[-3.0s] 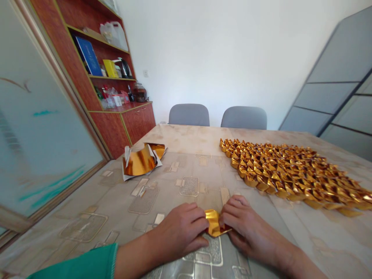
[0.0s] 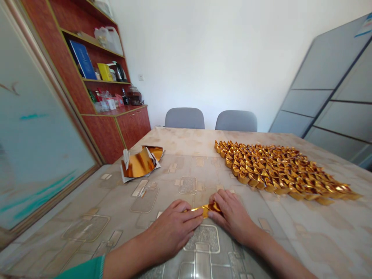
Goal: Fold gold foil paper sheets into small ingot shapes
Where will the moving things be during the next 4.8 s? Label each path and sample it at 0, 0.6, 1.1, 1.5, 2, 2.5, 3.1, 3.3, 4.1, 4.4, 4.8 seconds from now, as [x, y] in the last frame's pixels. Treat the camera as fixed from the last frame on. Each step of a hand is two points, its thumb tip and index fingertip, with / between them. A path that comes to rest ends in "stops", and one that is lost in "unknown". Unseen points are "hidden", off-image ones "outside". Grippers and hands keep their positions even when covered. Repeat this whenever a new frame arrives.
folded gold foil paper: [205, 210] [207, 211] [205, 203] [201, 188] [206, 195] [204, 188] [207, 200] [209, 203] [203, 193] [203, 193] [201, 190]
left hand: [197, 232]/[206, 223] [202, 216]/[200, 210] [204, 204]/[204, 205] [201, 185]/[197, 190] [208, 192]/[201, 195] [203, 188]/[198, 191] [209, 195]/[205, 196] [211, 198]/[203, 202] [203, 190]/[200, 191] [203, 189]/[200, 191] [201, 185]/[198, 189]
right hand: [211, 210]/[212, 208] [216, 206]/[209, 205] [214, 201]/[212, 203] [224, 172]/[216, 176] [212, 185]/[214, 193] [206, 192]/[209, 197] [207, 192]/[211, 197] [211, 188]/[213, 196] [206, 200]/[202, 202] [206, 203]/[200, 201] [208, 201]/[201, 194]

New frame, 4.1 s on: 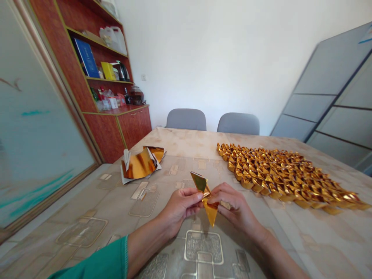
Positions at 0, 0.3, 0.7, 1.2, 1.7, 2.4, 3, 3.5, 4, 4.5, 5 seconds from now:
folded gold foil paper: [206, 198] [206, 198] [204, 195] [205, 198] [204, 198] [204, 189] stops
right hand: [209, 206]/[205, 208] [210, 210]/[203, 207] [212, 207]/[205, 200] [209, 213]/[205, 207] [211, 210]/[206, 210] [210, 194]/[212, 201] [211, 192]/[214, 201] [207, 196]/[213, 203] [207, 197]/[212, 202] [209, 196]/[209, 195] [206, 197]/[211, 202]

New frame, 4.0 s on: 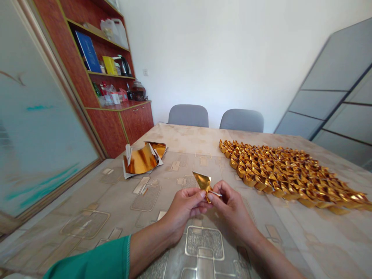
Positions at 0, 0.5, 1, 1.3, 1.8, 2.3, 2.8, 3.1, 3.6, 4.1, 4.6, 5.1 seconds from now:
left hand: [210, 192]/[209, 196] [207, 188]/[204, 191] [207, 190]/[204, 190] [206, 188]/[204, 189] [208, 190]/[206, 190] [210, 193]/[208, 190] [210, 195]/[208, 189] [210, 194]/[208, 189] [209, 192]/[207, 184] [208, 193]/[207, 184] [208, 190]/[207, 183] [209, 192]/[208, 187]
right hand: [208, 193]/[214, 199] [211, 192]/[211, 192] [208, 194]/[213, 198] [209, 195]/[214, 194] [209, 194]/[213, 195] [206, 195]/[210, 198] [204, 200]/[208, 198] [206, 198]/[209, 195] [210, 192]/[212, 197] [209, 195]/[212, 200] [211, 195]/[213, 190] [210, 196]/[211, 193]

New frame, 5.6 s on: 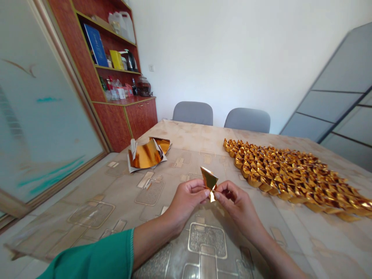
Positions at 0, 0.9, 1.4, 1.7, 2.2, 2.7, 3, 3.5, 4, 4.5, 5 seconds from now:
folded gold foil paper: [211, 186] [209, 191] [208, 185] [208, 186] [208, 183] [215, 193] [214, 190] [210, 191] [210, 188] [210, 184] [211, 185]
left hand: [216, 192]/[215, 189] [215, 190]/[213, 190] [211, 184]/[209, 183] [212, 185]/[209, 184] [213, 188]/[209, 181] [211, 186]/[212, 182] [210, 183]/[213, 185] [212, 191]/[209, 192] [214, 191]/[211, 192] [215, 190]/[213, 190] [214, 188]/[214, 193]
right hand: [216, 192]/[217, 198] [213, 192]/[218, 198] [209, 196]/[213, 204] [211, 196]/[215, 202] [217, 194]/[219, 197] [217, 198]/[223, 203] [217, 198]/[222, 203] [213, 201]/[211, 204] [212, 200]/[214, 205] [215, 191]/[219, 196] [213, 192]/[217, 200]

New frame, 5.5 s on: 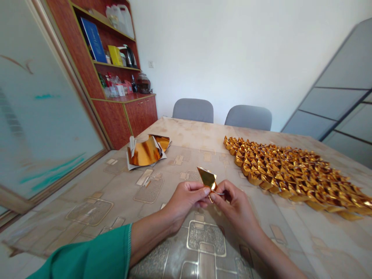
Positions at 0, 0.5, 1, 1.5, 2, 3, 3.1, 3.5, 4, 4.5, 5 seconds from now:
left hand: [215, 189]/[213, 194] [215, 193]/[213, 197] [214, 193]/[212, 198] [213, 190]/[211, 191] [210, 188]/[209, 186] [211, 184]/[210, 183] [211, 184]/[209, 182] [213, 188]/[207, 184] [208, 185]/[213, 185] [206, 178]/[205, 181] [215, 186]/[210, 186]
right hand: [211, 192]/[217, 200] [208, 196]/[219, 195] [212, 191]/[219, 203] [212, 191]/[217, 203] [217, 186]/[218, 202] [213, 190]/[213, 196] [213, 188]/[213, 197] [211, 191]/[218, 201] [217, 188]/[224, 197] [222, 181]/[221, 190] [214, 187]/[220, 197]

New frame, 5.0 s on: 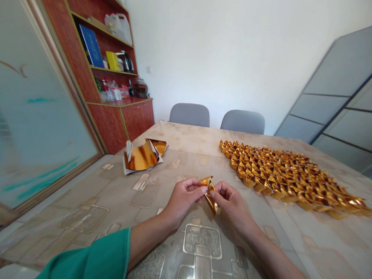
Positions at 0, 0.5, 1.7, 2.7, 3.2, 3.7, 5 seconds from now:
right hand: [209, 190]/[215, 199] [210, 190]/[213, 198] [209, 206]/[201, 205] [210, 195]/[213, 201] [211, 195]/[212, 200] [210, 194]/[210, 202] [212, 190]/[216, 196]

